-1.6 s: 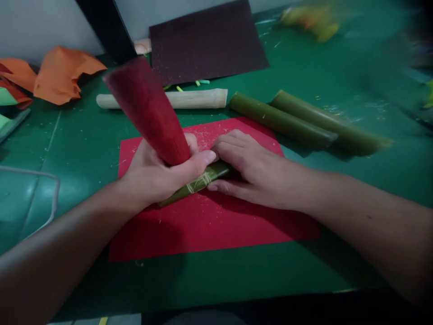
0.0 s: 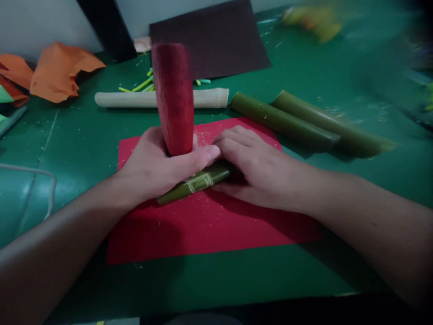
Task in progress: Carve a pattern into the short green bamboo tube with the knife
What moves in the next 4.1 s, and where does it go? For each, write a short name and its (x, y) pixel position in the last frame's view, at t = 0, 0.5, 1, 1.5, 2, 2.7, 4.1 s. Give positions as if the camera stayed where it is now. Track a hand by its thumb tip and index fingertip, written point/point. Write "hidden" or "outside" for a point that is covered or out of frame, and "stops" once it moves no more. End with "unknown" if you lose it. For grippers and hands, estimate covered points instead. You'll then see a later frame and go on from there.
carving knife with red wooden handle: (176, 113) (162, 107) (166, 117) (162, 118) (185, 120) (158, 116) (181, 114)
left hand: (221, 146)/(191, 168) (229, 142)/(208, 164) (237, 160)/(212, 175) (235, 160)/(209, 175) (224, 159)/(196, 180) (234, 153)/(210, 174) (220, 140)/(199, 162)
right hand: (211, 183)/(208, 168) (209, 183)/(202, 173) (209, 184)/(206, 175) (205, 189)/(208, 175) (205, 190)/(205, 173) (207, 188)/(207, 176) (209, 188)/(203, 173)

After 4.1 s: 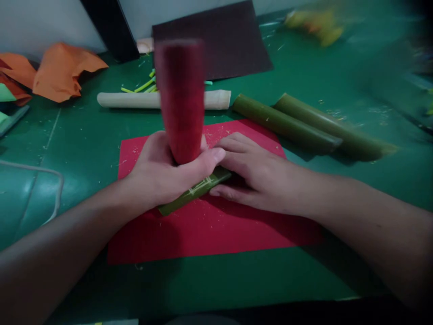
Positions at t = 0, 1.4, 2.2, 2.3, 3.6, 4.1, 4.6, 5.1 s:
carving knife with red wooden handle: (183, 116) (153, 87) (177, 105) (177, 106) (199, 110) (174, 101) (191, 107) (171, 104)
short green bamboo tube with carved pattern: (198, 189) (202, 178) (203, 177) (203, 177) (203, 180) (202, 177) (202, 178) (203, 174)
left hand: (221, 142)/(200, 163) (216, 116)/(200, 156) (210, 135)/(193, 163) (210, 137)/(192, 164) (218, 142)/(193, 165) (222, 128)/(193, 163) (228, 138)/(206, 164) (221, 127)/(198, 160)
right hand: (209, 190)/(204, 174) (212, 185)/(213, 170) (207, 188)/(208, 174) (207, 188)/(208, 175) (204, 186)/(206, 169) (206, 188)/(208, 172) (207, 187)/(205, 169) (209, 183)/(211, 169)

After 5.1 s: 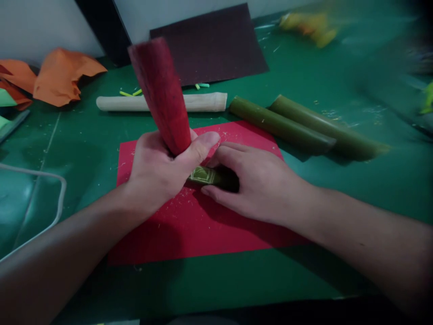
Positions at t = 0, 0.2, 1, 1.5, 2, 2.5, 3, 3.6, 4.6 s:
carving knife with red wooden handle: (168, 108) (164, 108) (154, 127) (153, 132) (152, 133) (151, 130) (159, 125) (173, 127) (173, 125)
left hand: (217, 130)/(195, 162) (217, 129)/(193, 162) (207, 141)/(193, 163) (210, 145)/(194, 164) (212, 141)/(190, 171) (209, 143)/(191, 170) (213, 141)/(186, 175) (220, 147)/(192, 175) (219, 146)/(190, 173)

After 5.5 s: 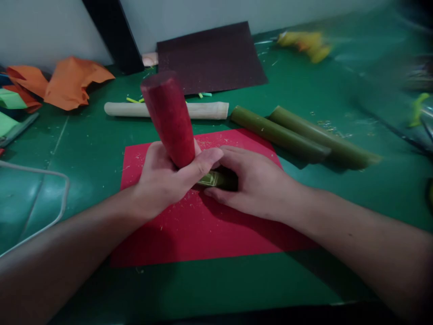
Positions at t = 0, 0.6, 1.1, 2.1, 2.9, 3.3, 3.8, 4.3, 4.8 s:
carving knife with red wooden handle: (173, 129) (159, 121) (168, 122) (162, 120) (173, 118) (173, 121) (173, 119) (155, 108) (171, 112)
left hand: (219, 150)/(191, 175) (211, 129)/(195, 152) (217, 134)/(199, 162) (214, 135)/(199, 162) (208, 142)/(191, 163) (206, 141)/(192, 164) (211, 135)/(191, 161) (202, 117)/(186, 151) (210, 128)/(192, 157)
right hand: (210, 187)/(204, 170) (209, 187)/(210, 176) (211, 185)/(205, 171) (208, 186)/(205, 174) (209, 187)/(205, 176) stops

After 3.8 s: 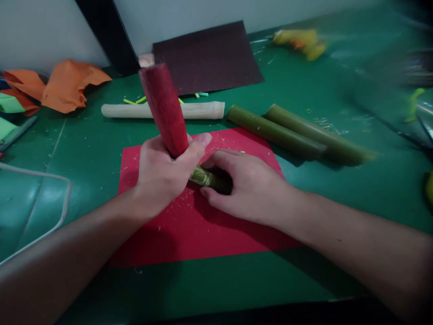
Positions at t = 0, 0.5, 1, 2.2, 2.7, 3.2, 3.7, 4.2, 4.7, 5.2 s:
carving knife with red wooden handle: (168, 119) (150, 109) (166, 113) (183, 125) (155, 114) (168, 117) (179, 124) (154, 112) (163, 156) (162, 170)
short green bamboo tube with carved pattern: (199, 176) (197, 177) (197, 178) (200, 183) (197, 178) (197, 179) (198, 182) (196, 188) (200, 196) (224, 188)
left hand: (206, 135)/(188, 161) (196, 117)/(182, 151) (205, 128)/(188, 157) (205, 146)/(181, 167) (195, 129)/(182, 156) (202, 135)/(187, 158) (205, 145)/(185, 164) (197, 127)/(192, 168) (213, 178)/(207, 186) (221, 185)/(211, 194)
right hand: (207, 187)/(206, 177) (208, 187)/(205, 176) (209, 187)/(204, 176) (207, 189)/(207, 180) (207, 188)/(205, 178) (207, 187)/(203, 176) (207, 190)/(206, 179) (210, 188)/(193, 180) (210, 194)/(203, 190) (203, 196)/(204, 192)

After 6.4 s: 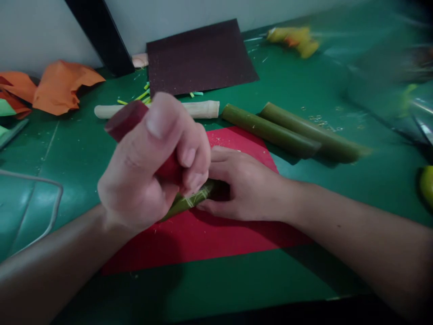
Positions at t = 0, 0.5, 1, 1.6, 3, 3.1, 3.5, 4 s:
carving knife with red wooden handle: hidden hidden (147, 163) (150, 169) (114, 187) hidden (111, 168) (142, 164)
short green bamboo tube with carved pattern: (192, 198) (185, 202) (195, 196) (206, 192) (194, 195) stops
right hand: (198, 200)/(194, 194) (192, 207)/(195, 193) stops

